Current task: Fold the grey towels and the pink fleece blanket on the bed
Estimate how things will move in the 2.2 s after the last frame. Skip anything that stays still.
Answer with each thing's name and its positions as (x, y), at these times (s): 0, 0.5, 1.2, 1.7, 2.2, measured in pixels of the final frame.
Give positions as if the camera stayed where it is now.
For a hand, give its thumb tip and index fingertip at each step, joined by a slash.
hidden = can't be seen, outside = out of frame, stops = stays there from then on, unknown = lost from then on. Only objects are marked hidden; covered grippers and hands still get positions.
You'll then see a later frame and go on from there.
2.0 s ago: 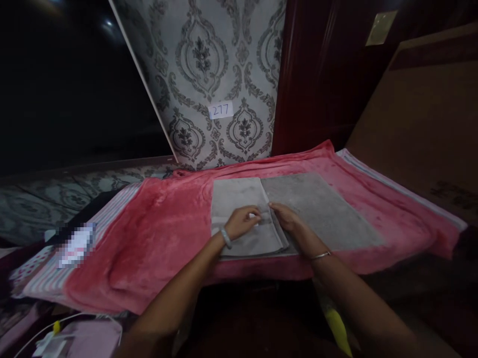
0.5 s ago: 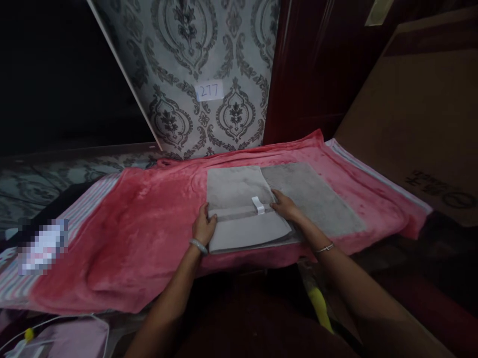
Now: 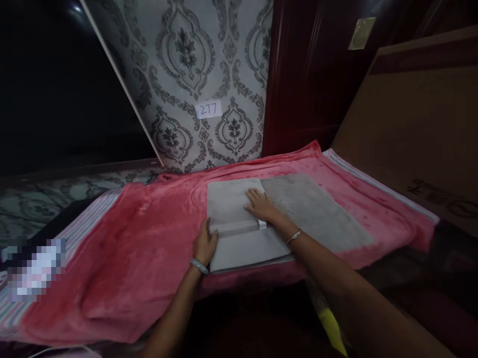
left hand: (215, 231)/(210, 218) (240, 204)/(245, 197) (257, 190)/(262, 183) (248, 189)/(252, 184) (237, 198)/(241, 190)
right hand: (246, 205)/(248, 191) (240, 223)/(237, 208) (241, 226)/(238, 210) (242, 224)/(238, 211) (224, 251)/(216, 234)

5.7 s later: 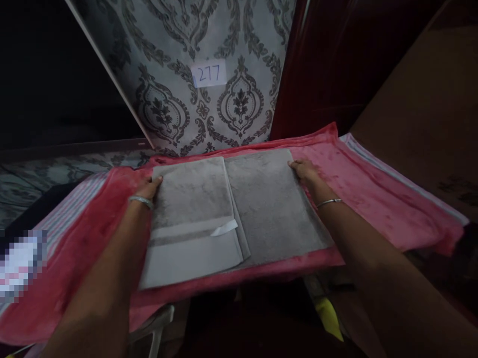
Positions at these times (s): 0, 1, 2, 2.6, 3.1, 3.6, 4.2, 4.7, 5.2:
grey towel: (235, 213) (238, 218) (238, 219) (237, 219) (241, 221) (236, 225) (206, 225) stops
right hand: (284, 162)/(287, 168) (313, 224)/(307, 217) (319, 226)/(315, 222) (313, 233)/(311, 225) (313, 237)/(308, 227) (308, 214)/(300, 210) (200, 265)/(189, 248) (203, 264)/(184, 253) (199, 270)/(185, 258)

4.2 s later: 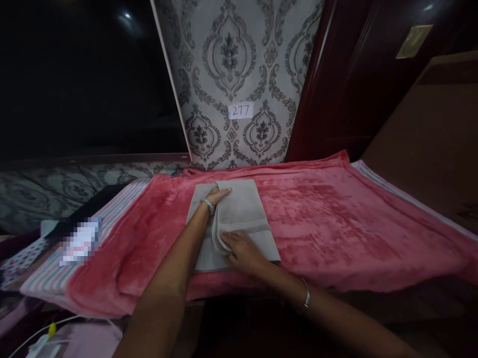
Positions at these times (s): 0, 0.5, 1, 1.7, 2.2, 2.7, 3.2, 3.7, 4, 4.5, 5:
left hand: (232, 187)/(229, 190) (220, 184)/(217, 186) unknown
right hand: (227, 254)/(218, 240) (230, 253)/(214, 242) (225, 259)/(213, 248) (233, 239)/(234, 217) (237, 236)/(237, 219) (233, 245)/(229, 227) unknown

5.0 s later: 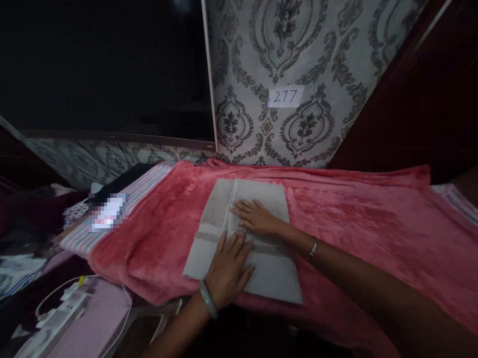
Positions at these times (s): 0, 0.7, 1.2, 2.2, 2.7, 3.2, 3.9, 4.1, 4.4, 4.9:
left hand: (252, 269)/(257, 244) (244, 278)/(251, 245) (243, 268)/(249, 242) (266, 203)/(272, 191) (277, 206)/(286, 198) (278, 189)/(282, 182) (254, 218)/(261, 204) (250, 228)/(255, 210) (237, 273)/(247, 248) (229, 286)/(236, 257)
right hand: (240, 218)/(232, 206) (234, 184)/(232, 180) (243, 215)/(237, 199) (239, 276)/(230, 248) (242, 273)/(234, 245) (243, 274)/(238, 245) (233, 278)/(227, 253) (240, 302)/(232, 272) (293, 276)/(289, 249) (290, 259)/(293, 237)

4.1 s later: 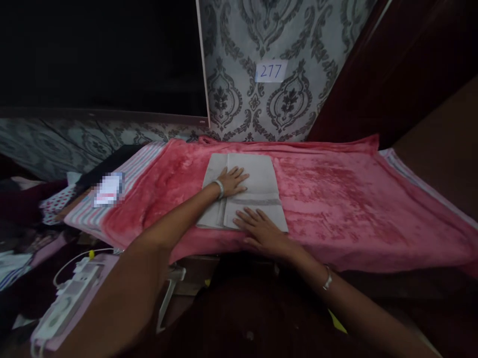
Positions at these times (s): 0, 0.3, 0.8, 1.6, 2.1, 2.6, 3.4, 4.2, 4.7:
grey towel: (242, 190) (242, 190) (242, 190) (242, 190) (242, 190) (242, 190) (241, 190) (241, 188) (274, 156)
left hand: (245, 190)/(248, 177) (238, 222)/(244, 204) (232, 232)/(236, 211) (248, 210)/(248, 194) (241, 203)/(238, 188) (211, 201)/(204, 192) (212, 214)/(212, 209) (204, 185)/(211, 182) (275, 111)/(275, 113)
right hand: (243, 238)/(234, 221) (280, 216)/(276, 200) (277, 208)/(279, 194) (276, 203)/(275, 187) (254, 204)/(260, 188) (256, 204)/(260, 190) (220, 211)/(223, 196) (237, 211)/(223, 196) (300, 155)/(298, 139)

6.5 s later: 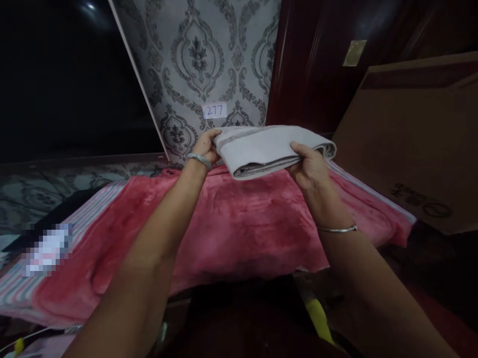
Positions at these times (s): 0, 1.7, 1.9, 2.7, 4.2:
grey towel: (270, 149) (238, 218) (238, 219) (237, 223) (239, 218)
right hand: (288, 147)/(291, 141) (264, 199)/(264, 203) (260, 188)/(259, 194) (258, 188)/(259, 188) (231, 191)/(229, 184)

